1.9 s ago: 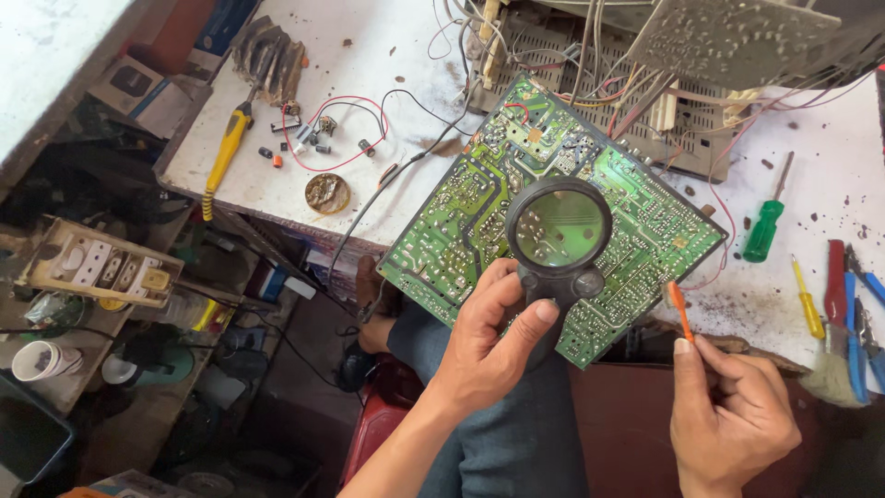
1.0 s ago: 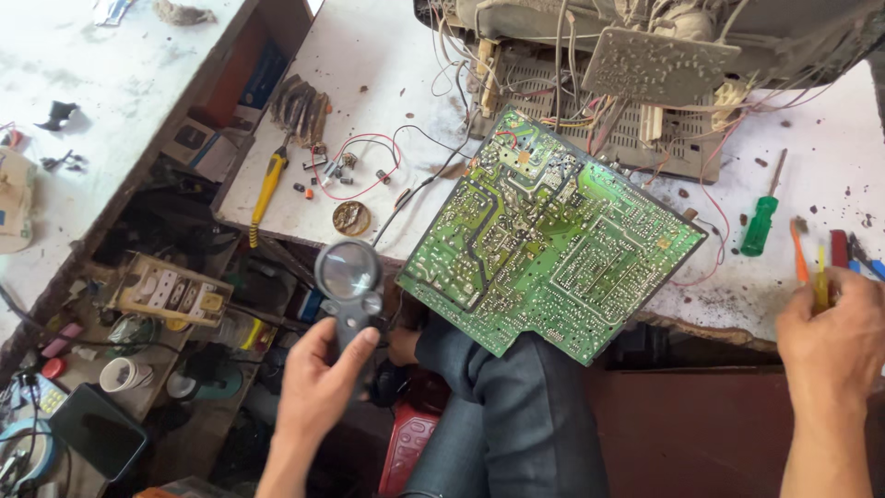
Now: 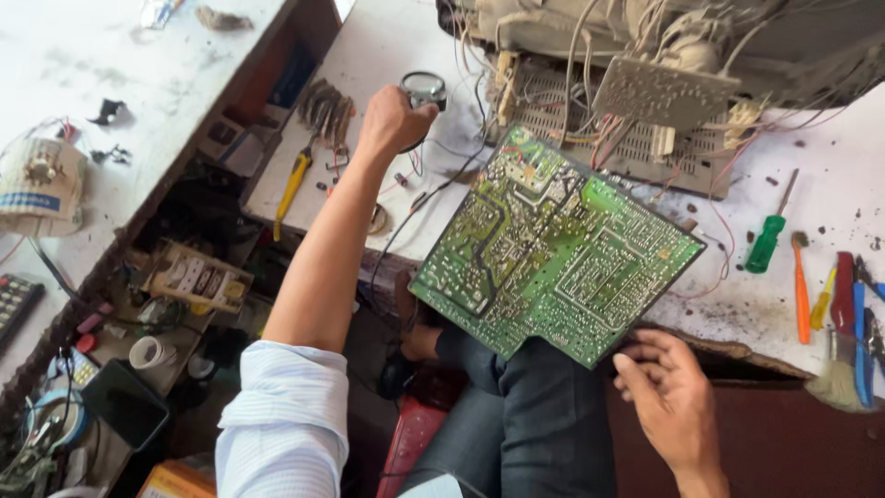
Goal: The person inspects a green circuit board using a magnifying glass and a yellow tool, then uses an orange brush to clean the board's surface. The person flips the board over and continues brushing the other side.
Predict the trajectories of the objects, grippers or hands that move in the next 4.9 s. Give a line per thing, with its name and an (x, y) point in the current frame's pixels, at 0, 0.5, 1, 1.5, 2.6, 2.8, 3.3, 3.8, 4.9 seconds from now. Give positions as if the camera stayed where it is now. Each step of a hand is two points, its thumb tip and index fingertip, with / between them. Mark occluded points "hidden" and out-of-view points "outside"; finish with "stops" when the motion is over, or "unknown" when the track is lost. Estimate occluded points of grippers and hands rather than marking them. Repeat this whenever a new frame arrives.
black magnifying glass: (423, 100) (417, 147) stops
green and brown circuit board: (556, 246) (557, 248) (579, 262) (502, 295) (516, 280) stops
black power cord with plug: (429, 474) (429, 474) (429, 474) (429, 474) (429, 474) (492, 468) (502, 452) (464, 441) (275, 314)
left hand: (435, 108)/(405, 118) (489, 173)/(482, 185) (404, 130)/(473, 181) (454, 200)/(490, 196) (446, 391)/(437, 387) (467, 465)/(468, 447) (433, 423)/(454, 409) (346, 379)/(351, 370) (244, 265)/(258, 261)
right hand: (621, 363)/(634, 337) (595, 363)/(610, 343) (643, 459)/(666, 405) (546, 476)/(522, 415) (563, 424)/(566, 415) (624, 453)/(629, 444) outside outside (553, 431)/(564, 425)

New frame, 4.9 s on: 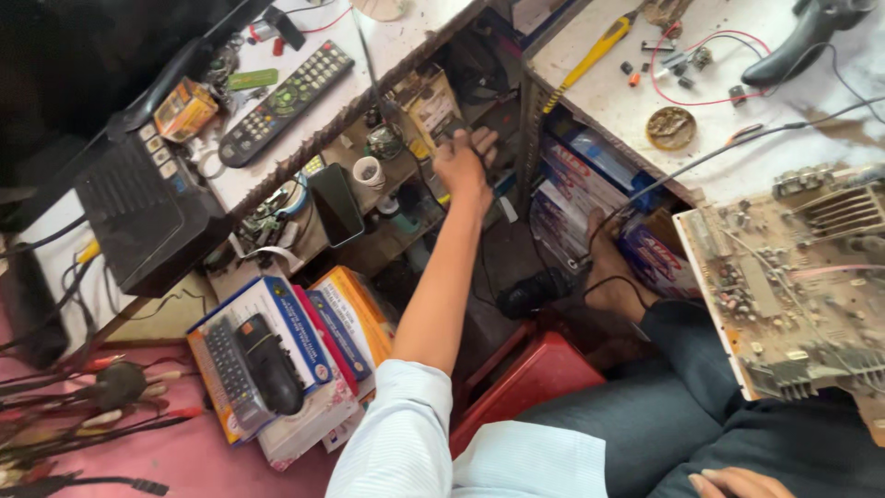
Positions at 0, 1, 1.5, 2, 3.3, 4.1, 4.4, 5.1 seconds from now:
yellow tester screwdriver: hidden hidden hidden hidden hidden outside outside (816, 254)
black power cord with plug: (484, 194) (462, 166) (459, 159) hidden (452, 161) (452, 157) (449, 158) (444, 149)
left hand: (459, 128)/(471, 129) (422, 116)/(428, 129) (420, 116)/(425, 120) (499, 121)/(504, 125) (416, 114)/(421, 119) (415, 118)/(421, 115) (418, 118)/(419, 114) (416, 111)/(418, 116)
right hand: (688, 464)/(710, 469) outside outside outside outside outside outside (808, 242)/(814, 245)

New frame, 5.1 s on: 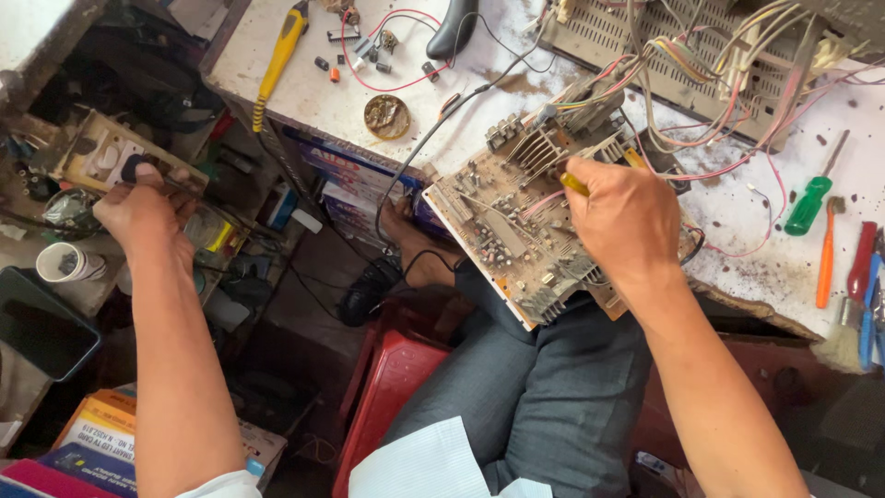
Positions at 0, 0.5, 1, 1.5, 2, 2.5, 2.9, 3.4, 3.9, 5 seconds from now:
yellow tester screwdriver: (573, 183) (786, 239) (702, 336) (713, 307) (715, 300) (718, 298) (734, 304) (596, 370) (474, 379) (474, 376)
left hand: (146, 159)/(155, 164) (132, 154)/(148, 152) (142, 150)/(163, 145) (142, 157)/(160, 152) (148, 166)/(161, 163) (141, 166)/(157, 161) (127, 163)/(142, 160) (149, 167)/(152, 163) stops
right hand: (564, 175)/(569, 175) (771, 228)/(757, 217) (686, 326)/(706, 316) (698, 297)/(708, 287) (697, 288)/(714, 281) (699, 286)/(715, 279) (717, 292)/(732, 284) (575, 378)/(574, 370) (471, 391)/(474, 374) (469, 390)/(476, 371)

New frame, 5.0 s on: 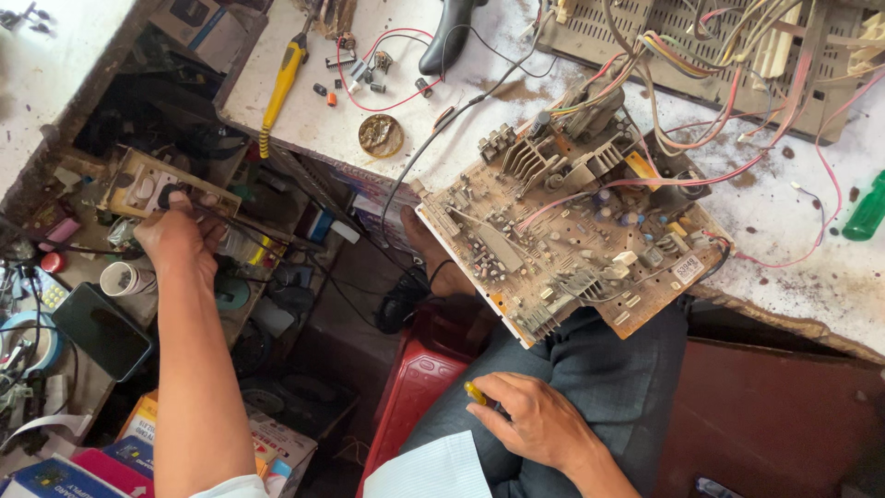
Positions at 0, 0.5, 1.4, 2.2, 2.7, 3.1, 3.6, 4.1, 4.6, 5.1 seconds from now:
black power cord with plug: (232, 221) (232, 222) (230, 223) (230, 223) (230, 224) (231, 222) (232, 224) (213, 263) (222, 243) (231, 223)
left hand: (179, 191)/(188, 191) (177, 191)/(189, 191) (176, 191)/(186, 192) (177, 189)/(186, 192) (175, 190)/(186, 192) (177, 191)/(187, 192) (180, 194)/(186, 192) (167, 229)/(150, 211) (165, 169)/(162, 167) (181, 192)/(186, 192)
right hand: (472, 410)/(481, 391) (473, 409)/(479, 389) (471, 411)/(479, 391) (472, 410)/(480, 390) (470, 411)/(478, 391) (472, 411)/(480, 391) (474, 410)/(483, 393) (470, 416)/(474, 398) (464, 424)/(468, 404) (467, 407)/(475, 388)

